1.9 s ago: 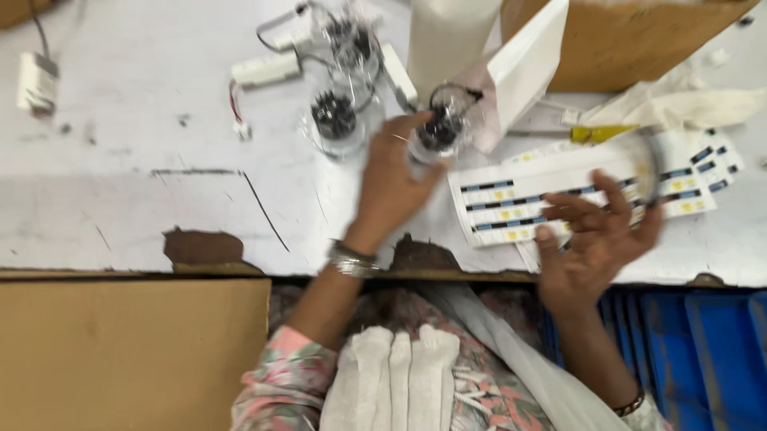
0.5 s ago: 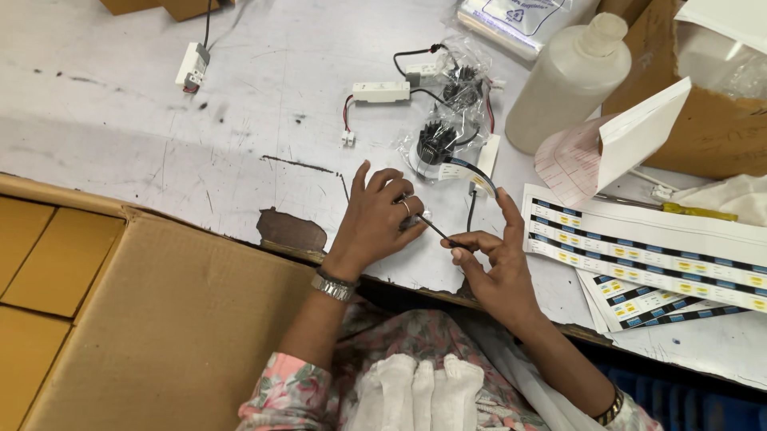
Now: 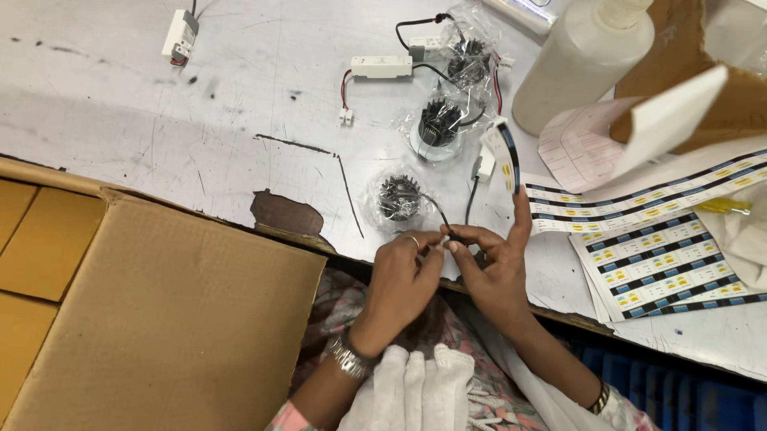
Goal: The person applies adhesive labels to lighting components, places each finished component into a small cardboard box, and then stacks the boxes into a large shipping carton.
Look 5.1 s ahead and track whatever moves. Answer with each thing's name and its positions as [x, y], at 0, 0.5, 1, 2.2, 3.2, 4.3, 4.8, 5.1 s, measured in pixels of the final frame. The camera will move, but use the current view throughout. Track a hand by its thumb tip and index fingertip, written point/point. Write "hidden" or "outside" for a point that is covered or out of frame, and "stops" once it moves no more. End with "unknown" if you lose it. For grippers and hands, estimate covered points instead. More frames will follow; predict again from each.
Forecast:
bagged LED downlight with driver: [399, 199] [428, 211] [425, 215] [432, 228] [425, 224] [435, 226] [439, 226] [442, 225]
printed adhesive label: [503, 153] [450, 253] [449, 261] [468, 256] [448, 264] [440, 272] [449, 271] [448, 270]
left hand: [440, 252]/[445, 240] [430, 218]/[443, 242] [438, 227]/[447, 245] [433, 252]/[451, 254] [439, 284]/[438, 251] [447, 287]/[445, 252] stops
right hand: [453, 248]/[517, 197] [447, 285]/[486, 265] [440, 300]/[484, 281] [452, 310]/[500, 278] [469, 258]/[468, 261] [463, 268]/[464, 272] [458, 270]/[465, 268] [452, 271]/[463, 264]

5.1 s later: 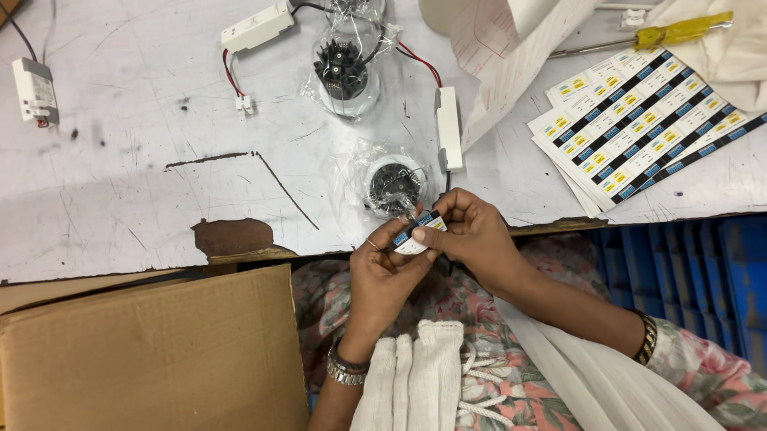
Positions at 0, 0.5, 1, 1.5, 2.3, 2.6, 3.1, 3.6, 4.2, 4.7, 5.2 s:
bagged LED downlight with driver: [394, 187] [392, 187] [396, 189] [394, 188] [395, 185] [395, 187] [372, 176] [1, 116] outside outside outside
bagged LED downlight with driver: [343, 73] [343, 73] [343, 73] [343, 73] [343, 73] [343, 73] [343, 73] [343, 73] [343, 73] [335, 48] [298, 147]
printed adhesive label: [418, 233] [416, 237] [423, 231] [430, 229] [422, 222] [422, 224] [402, 211] [125, 96] hidden hidden hidden
left hand: [428, 253]/[414, 213] [428, 253]/[414, 216] [404, 238]/[412, 219] [410, 236]/[408, 229] [420, 226]/[426, 227] [422, 228]/[431, 231] [396, 211]/[400, 211] [266, 130]/[182, 113] [69, 48]/[64, 29] [363, 57]/[330, 29] [294, 200]/[299, 164]
right hand: [422, 234]/[433, 219] [422, 241]/[429, 217] [427, 239]/[433, 219] [427, 240]/[432, 220] [431, 233]/[432, 206] [437, 231]/[440, 191] [440, 201]/[434, 182] [439, 209]/[434, 197] [430, 217]/[427, 209] [428, 214]/[424, 203] [468, 236]/[465, 230]

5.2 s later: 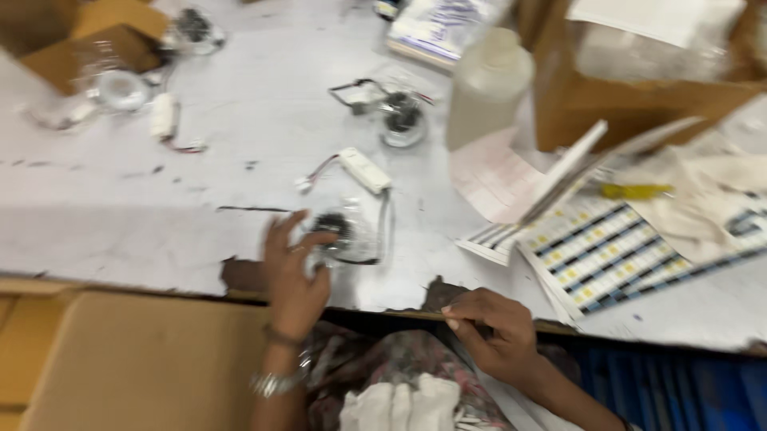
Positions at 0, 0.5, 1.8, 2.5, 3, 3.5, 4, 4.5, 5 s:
bagged LED downlight with driver: [332, 232] [310, 245] [310, 245] [310, 245] [310, 245] [320, 248] [329, 248] [354, 243] [357, 242]
printed adhesive label: hidden hidden hidden hidden [586, 215] [339, 215] [383, 237] [398, 235] [405, 273]
partly used label sheet: [563, 198] [547, 227] [541, 320] [540, 298] [563, 296] [588, 247] stops
left hand: [321, 269]/[334, 241] [517, 309]/[512, 298] [522, 279]/[536, 262] [517, 272]/[526, 268] [473, 281]/[476, 267] [335, 289]/[340, 264] [355, 266]/[353, 258] [369, 266]/[381, 257] [376, 272]/[379, 266]
right hand: [456, 318]/[454, 311] [559, 252]/[569, 221] [534, 290]/[541, 282] [536, 304]/[541, 295] [565, 296]/[593, 259] [356, 285]/[365, 230] [383, 296]/[397, 254] [393, 301]/[416, 255] [411, 277]/[409, 261]

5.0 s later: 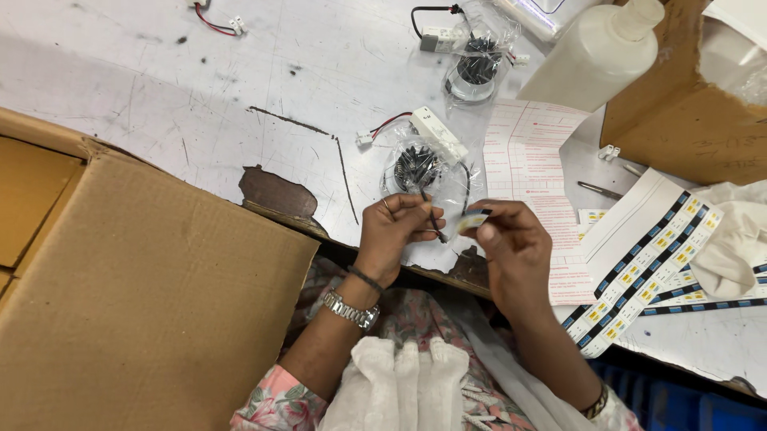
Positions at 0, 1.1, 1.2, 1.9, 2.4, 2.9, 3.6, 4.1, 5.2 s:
bagged LED downlight with driver: [416, 168] [404, 169] stops
printed adhesive label: [473, 221] [432, 213] [431, 215] [426, 216] [437, 215] [438, 213] [437, 213] [433, 213] [431, 220]
left hand: [427, 208]/[430, 202] [399, 198]/[430, 200] [411, 208]/[431, 201] [419, 218]/[430, 203] [423, 216]/[423, 206] [431, 211]/[435, 217] [430, 208]/[434, 217] [428, 215]/[431, 224] [428, 217]/[438, 233]
right hand: [481, 228]/[481, 210] [453, 201]/[457, 204] [450, 201]/[456, 206] [446, 205]/[450, 208] [446, 204]/[449, 206] [445, 205]/[448, 203] [445, 207]/[445, 207] [445, 209]/[445, 206] [441, 212]/[442, 211]

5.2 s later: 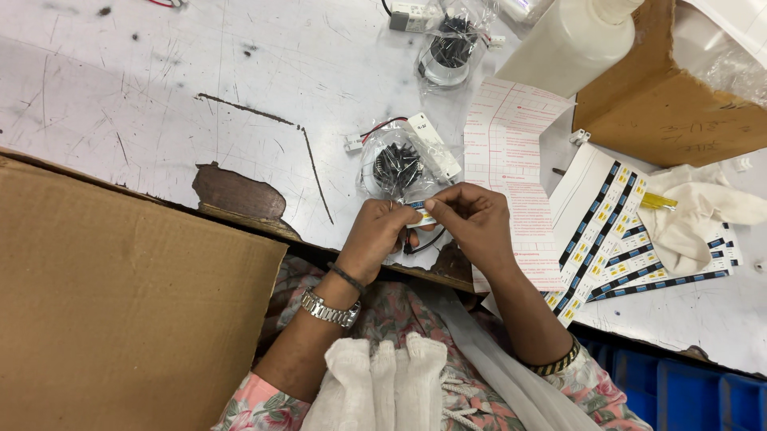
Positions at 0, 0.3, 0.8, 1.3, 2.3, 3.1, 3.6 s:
bagged LED downlight with driver: [397, 166] [397, 165] [398, 168] [415, 140] outside stops
bagged LED downlight with driver: [449, 50] [449, 50] [449, 50] [449, 50] [468, 43] [399, 96] [399, 96]
printed adhesive label: [421, 213] [422, 215] [422, 219] [413, 184] hidden hidden hidden
pink-printed backing paper: [512, 168] [512, 168] [512, 168] [512, 168] [512, 168] [512, 168] [492, 175]
left hand: [417, 211]/[428, 227] [416, 206]/[414, 220] [420, 211]/[425, 208] [407, 171]/[407, 184] [422, 71]/[401, 80] [505, 205]/[501, 187] [530, 262]/[556, 225]
right hand: [430, 205]/[431, 204] [433, 203]/[435, 205] [427, 209]/[442, 162] [454, 193]/[460, 164] [489, 218]/[488, 200] [493, 302]/[506, 243] [586, 274]/[584, 255]

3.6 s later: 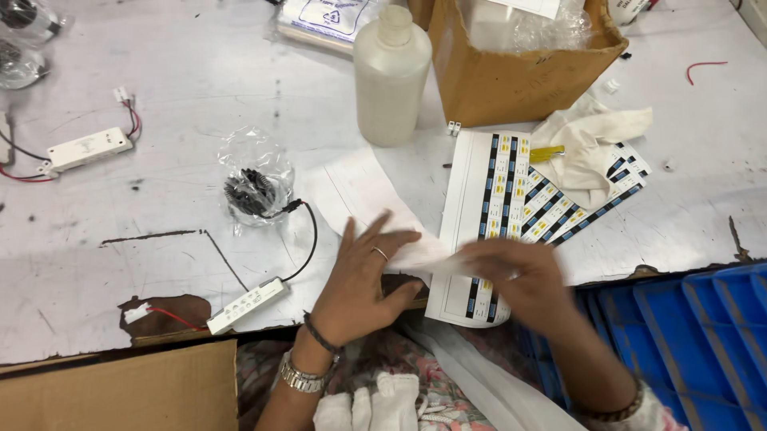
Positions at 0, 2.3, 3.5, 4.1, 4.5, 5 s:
partly used label sheet: [482, 221] [487, 266] [469, 232] [482, 247] [467, 290] [457, 294]
left hand: [414, 279]/[415, 239] [508, 105]/[488, 96] [462, 255]/[438, 191] [460, 263]/[480, 210] [470, 255]/[464, 217] [465, 257]/[448, 258]
right hand: [476, 261]/[466, 246] [473, 231]/[475, 202] [503, 225]/[519, 147] [507, 220]/[525, 160] [482, 270]/[492, 202] [479, 259]/[471, 238]

